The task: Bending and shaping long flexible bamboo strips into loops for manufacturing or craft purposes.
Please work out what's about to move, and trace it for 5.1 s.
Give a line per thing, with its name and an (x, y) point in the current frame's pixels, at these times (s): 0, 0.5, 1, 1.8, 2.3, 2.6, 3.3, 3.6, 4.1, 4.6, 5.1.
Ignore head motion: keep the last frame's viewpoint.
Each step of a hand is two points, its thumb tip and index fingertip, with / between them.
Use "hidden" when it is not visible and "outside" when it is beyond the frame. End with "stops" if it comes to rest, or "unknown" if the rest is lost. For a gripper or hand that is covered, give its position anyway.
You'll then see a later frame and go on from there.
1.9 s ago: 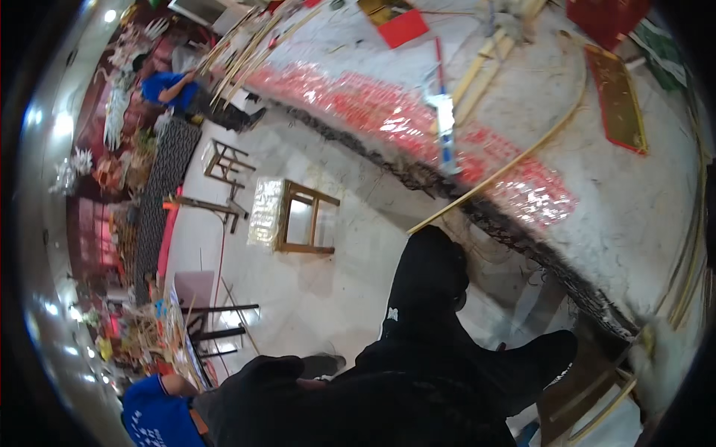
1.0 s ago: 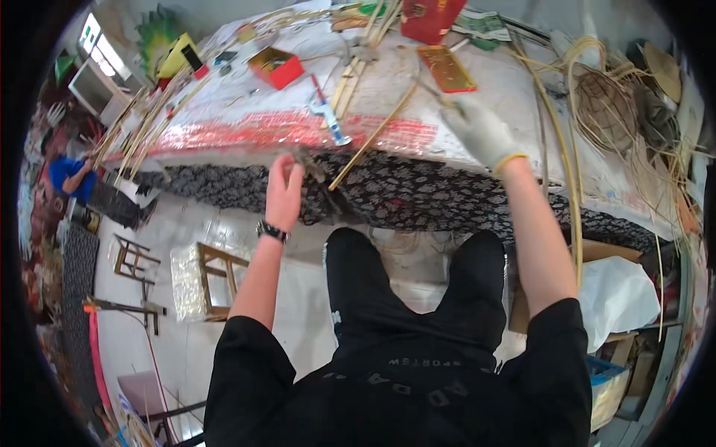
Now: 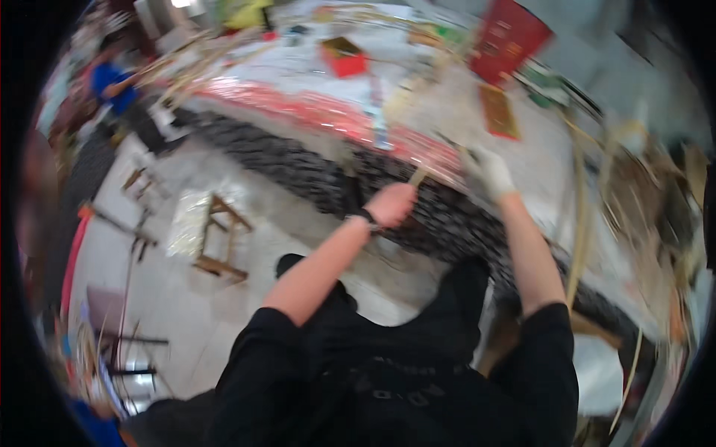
thin bamboo strip with a hooked end: (439, 140) (450, 143) (449, 137) (437, 160) (427, 181) (418, 194) (420, 194) (427, 181) (427, 179) (419, 189) (408, 202)
small knife with a yellowish handle: (459, 149) (457, 165) (454, 164) (453, 164) (454, 164) (454, 163) (462, 160) (458, 165) stops
left hand: (416, 194)/(414, 204) (426, 193)/(425, 203) (425, 199)/(424, 211) (407, 228)/(406, 239) (384, 261)/(383, 272) (361, 273)/(361, 284) (412, 204)/(412, 219) (411, 197)/(409, 212) (410, 204)/(403, 209) (403, 210)/(397, 214) (390, 222)/(387, 223)
right hand: (467, 158)/(467, 160) (462, 171)/(471, 173) (458, 171)/(467, 173) (457, 173)/(466, 175) (458, 170)/(467, 172) (458, 169)/(468, 171) (466, 169)/(473, 169) (462, 169)/(470, 170) stops

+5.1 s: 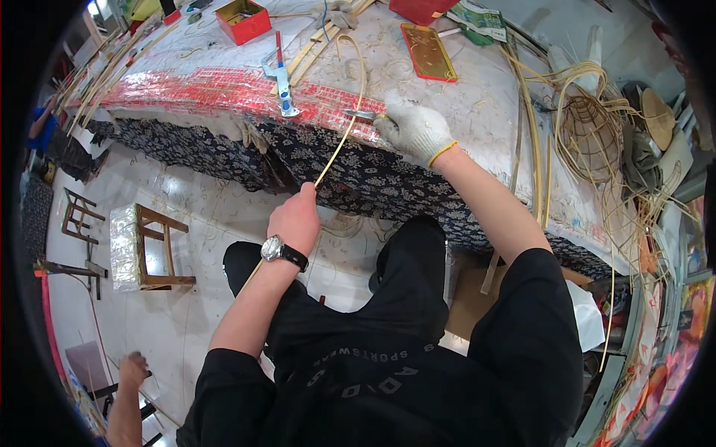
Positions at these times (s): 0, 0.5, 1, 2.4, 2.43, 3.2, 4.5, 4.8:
thin bamboo strip with a hooked end: (324, 172) (306, 208) (305, 219) (304, 202) (305, 199) (298, 151) (268, 183) (262, 190)
small knife with a yellowish handle: (376, 116) (376, 112) (381, 107) (363, 61) (359, 63) (365, 78) (374, 110) (374, 112)
left hand: (309, 199)/(306, 200) (287, 241)/(281, 244) (285, 257)/(279, 259) (275, 240)/(272, 238) (278, 239)/(275, 236) (309, 150)/(306, 151) (317, 154)/(309, 159) (315, 160)/(306, 167)
right hand: (380, 122)/(392, 123) (381, 117)/(394, 120) (383, 110)/(394, 115) (351, 65)/(355, 74) (350, 71)/(354, 79) (382, 84)/(380, 84) (383, 118)/(382, 108) (381, 119)/(381, 111)

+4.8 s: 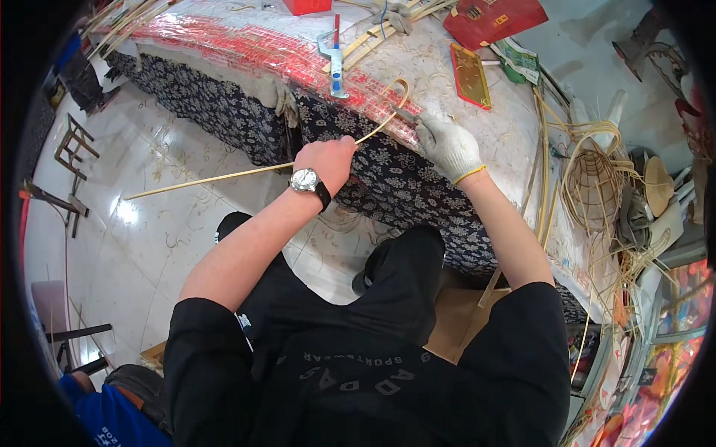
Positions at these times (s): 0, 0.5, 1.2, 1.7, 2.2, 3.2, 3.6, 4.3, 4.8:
thin bamboo strip with a hooked end: (291, 164) (275, 181) (286, 130) (259, 90) (291, 101) (369, 139) (375, 138) (358, 162) (345, 184)
small knife with a yellowish handle: (416, 122) (418, 120) (462, 63) (403, 100) (430, 108) (418, 114) (415, 123) stops
left hand: (351, 150)/(340, 154) (339, 165)/(325, 167) (333, 131)/(318, 131) (199, 17)/(218, 23) (159, 114)/(147, 92) (360, 152)/(352, 156) (363, 150)/(358, 152) (342, 176)/(340, 179) (334, 196)/(328, 199)
right hand: (422, 129)/(422, 123) (423, 129)/(424, 121) (455, 61)/(451, 58) (390, 112)/(392, 98) (443, 121)/(442, 109) (420, 120)/(427, 122) (419, 127)/(427, 129) stops

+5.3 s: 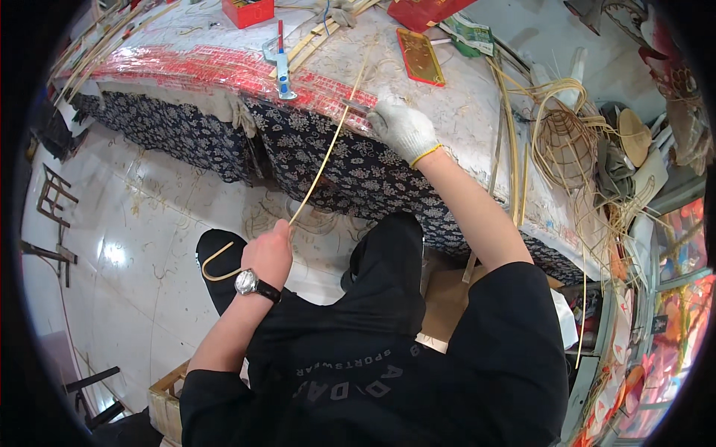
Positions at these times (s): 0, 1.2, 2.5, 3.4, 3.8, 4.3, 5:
thin bamboo strip with a hooked end: (296, 213) (281, 250) (286, 221) (333, 133) (325, 147) (304, 189) (282, 244)
small knife with a yellowish handle: (369, 113) (370, 111) (419, 66) (368, 107) stops
left hand: (289, 232)/(281, 237) (253, 303)/(247, 310) (263, 265)/(256, 270) (318, 150)/(317, 152) (313, 163)/(312, 165) (288, 210)/(288, 209) (254, 283)/(253, 285)
right hand: (372, 118)/(381, 119) (371, 117)/(380, 118) (419, 74)/(424, 76) (372, 112)/(383, 116) stops

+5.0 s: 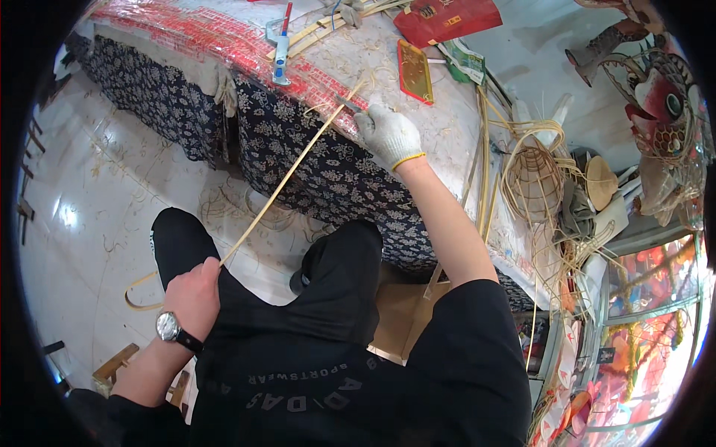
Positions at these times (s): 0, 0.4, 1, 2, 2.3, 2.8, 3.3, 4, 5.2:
thin bamboo strip with a hooked end: (245, 236) (235, 256) (227, 262) (175, 189) (215, 181) (220, 178) (249, 184) (228, 170) (274, 204)
small knife with a yellowish handle: (360, 111) (359, 110) (358, 106) (432, 82) (408, 73) (434, 61) (419, 50) (391, 78) (361, 109)
left hand: (211, 275)/(209, 277) (197, 310)/(194, 316) (194, 329)/(190, 333) (96, 256)/(91, 266) (101, 259)/(97, 268) (107, 257)/(103, 264) (171, 259)/(167, 235) (224, 173)/(220, 197) (291, 185)/(284, 202)
right hand: (361, 116)/(373, 119) (360, 115)/(373, 120) (359, 114)/(373, 114) (416, 86)/(418, 75) (397, 80)/(388, 82) (425, 71)/(405, 68) (401, 64)/(394, 67) (392, 86)/(402, 84) (366, 118)/(370, 115)

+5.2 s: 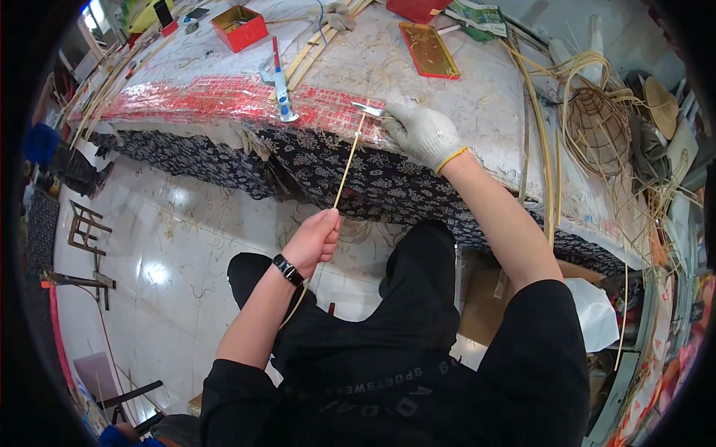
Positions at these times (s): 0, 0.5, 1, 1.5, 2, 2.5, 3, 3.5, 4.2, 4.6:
thin bamboo strip with a hooked end: (324, 232) (322, 243) (316, 252) (321, 240) (319, 247) (314, 253) (319, 243) (316, 265) (324, 256) (328, 251)
small knife with a yellowish handle: (381, 113) (380, 116) (397, 101) (375, 116) (376, 118) (378, 114) (376, 119) (385, 109) (376, 123) (378, 120)
left hand: (336, 211)/(334, 228) (333, 217)/(332, 237) (325, 231)/(324, 250) (332, 217)/(333, 234) (330, 225)/(330, 243) (327, 230)/(326, 248) (333, 222)/(333, 239) (326, 246)/(325, 263) unknown
right hand: (389, 121)/(393, 115) (390, 126)/(393, 120) (401, 108)/(403, 108) (384, 123)/(387, 118) (382, 124)/(386, 118) (388, 124)/(386, 112) (385, 128)/(386, 121) (391, 121)/(394, 113) (386, 131)/(389, 126) (389, 128)/(390, 123)

